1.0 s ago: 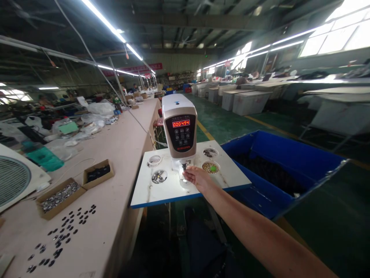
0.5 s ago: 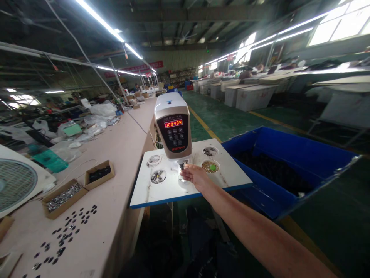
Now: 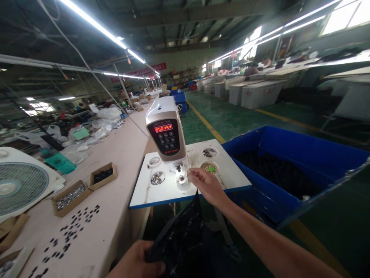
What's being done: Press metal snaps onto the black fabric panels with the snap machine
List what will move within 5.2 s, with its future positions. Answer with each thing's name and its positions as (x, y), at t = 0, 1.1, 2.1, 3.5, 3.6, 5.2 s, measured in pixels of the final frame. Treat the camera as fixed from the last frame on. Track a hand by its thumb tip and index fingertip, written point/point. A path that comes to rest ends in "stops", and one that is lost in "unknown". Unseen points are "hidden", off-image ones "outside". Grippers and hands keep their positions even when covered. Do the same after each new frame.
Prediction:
black printed fabric panel: (182, 243) (178, 216) (180, 206) (186, 208) (185, 208) (265, 162)
left hand: (170, 265)/(166, 270) (183, 188)/(185, 189) (180, 174)/(181, 176) (178, 175)/(176, 177) (178, 176)/(176, 177) unknown
right hand: (188, 178)/(188, 174) (182, 183)/(185, 190) (182, 170)/(183, 173) (184, 171)/(184, 170) (184, 171)/(184, 170) (250, 197)/(249, 200)

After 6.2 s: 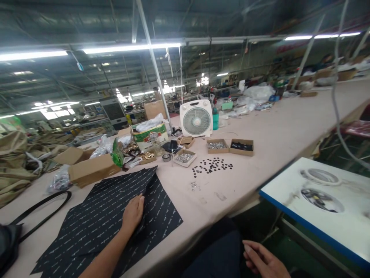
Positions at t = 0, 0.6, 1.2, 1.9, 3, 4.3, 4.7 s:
black printed fabric panel: (116, 215) (158, 213) (206, 248) (210, 252) (212, 263) (244, 243) (242, 248)
left hand: (142, 198)/(144, 197) (204, 264)/(210, 235) (198, 205)/(192, 208) (206, 221)/(211, 225) (223, 241)/(228, 239) (232, 259)/(223, 255) (235, 261)/(222, 259)
right hand: (244, 245)/(240, 243) (197, 206)/(197, 193) (261, 221)/(262, 203) (223, 228)/(224, 232) (233, 234)/(230, 232) (209, 173)/(208, 174) (210, 173)/(209, 175)

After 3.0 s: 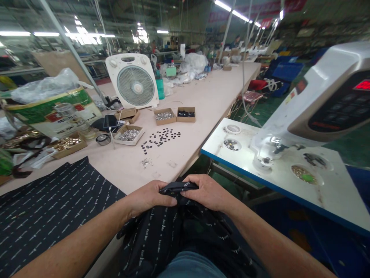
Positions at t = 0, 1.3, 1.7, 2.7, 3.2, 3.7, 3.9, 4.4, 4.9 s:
black printed fabric panel: (168, 228) (193, 192) (192, 196) (194, 244) (198, 253) (196, 254) (195, 254) (197, 244) (189, 233)
dark metal snap: hidden (158, 144) (158, 142) (194, 223) (197, 231) (197, 230) (196, 231) hidden hidden
left hand: (176, 204)/(180, 199) (185, 209)/(178, 210) (188, 209)/(179, 212) (181, 234)/(193, 229) (186, 239)/(195, 240) (186, 239)/(195, 239) (184, 238)/(194, 238) (181, 233)/(194, 232) (197, 241)/(190, 237)
right hand: (184, 192)/(182, 192) (160, 144)/(159, 145) (160, 144)/(160, 146) (196, 227)/(196, 223) (201, 235)/(201, 228) (200, 234)/(197, 225) (201, 236)/(196, 227) (196, 270)/(196, 221) (203, 237)/(194, 217)

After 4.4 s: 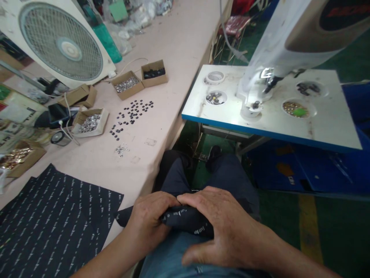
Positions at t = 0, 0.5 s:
black printed fabric panel: (185, 220) (177, 210)
left hand: (170, 212)/(181, 208) (186, 215)/(180, 212)
right hand: (185, 247)/(179, 201) (193, 209)/(180, 194)

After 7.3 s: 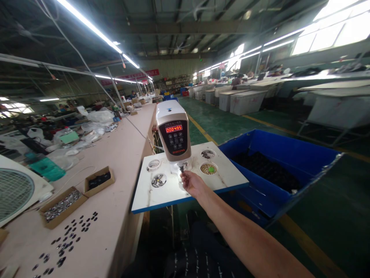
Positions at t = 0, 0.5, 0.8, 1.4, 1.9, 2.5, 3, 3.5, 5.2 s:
black printed fabric panel: hidden (192, 230) (198, 258) (195, 234) (191, 214) (190, 198) (192, 198) (192, 199) (233, 190)
right hand: (183, 172)/(183, 172) outside/(156, 228) (189, 240)/(186, 231) (192, 203)/(192, 204) (189, 189)/(186, 191) (186, 177)/(189, 181) (186, 174)/(186, 176) (185, 172)/(186, 175) (244, 162)/(243, 165)

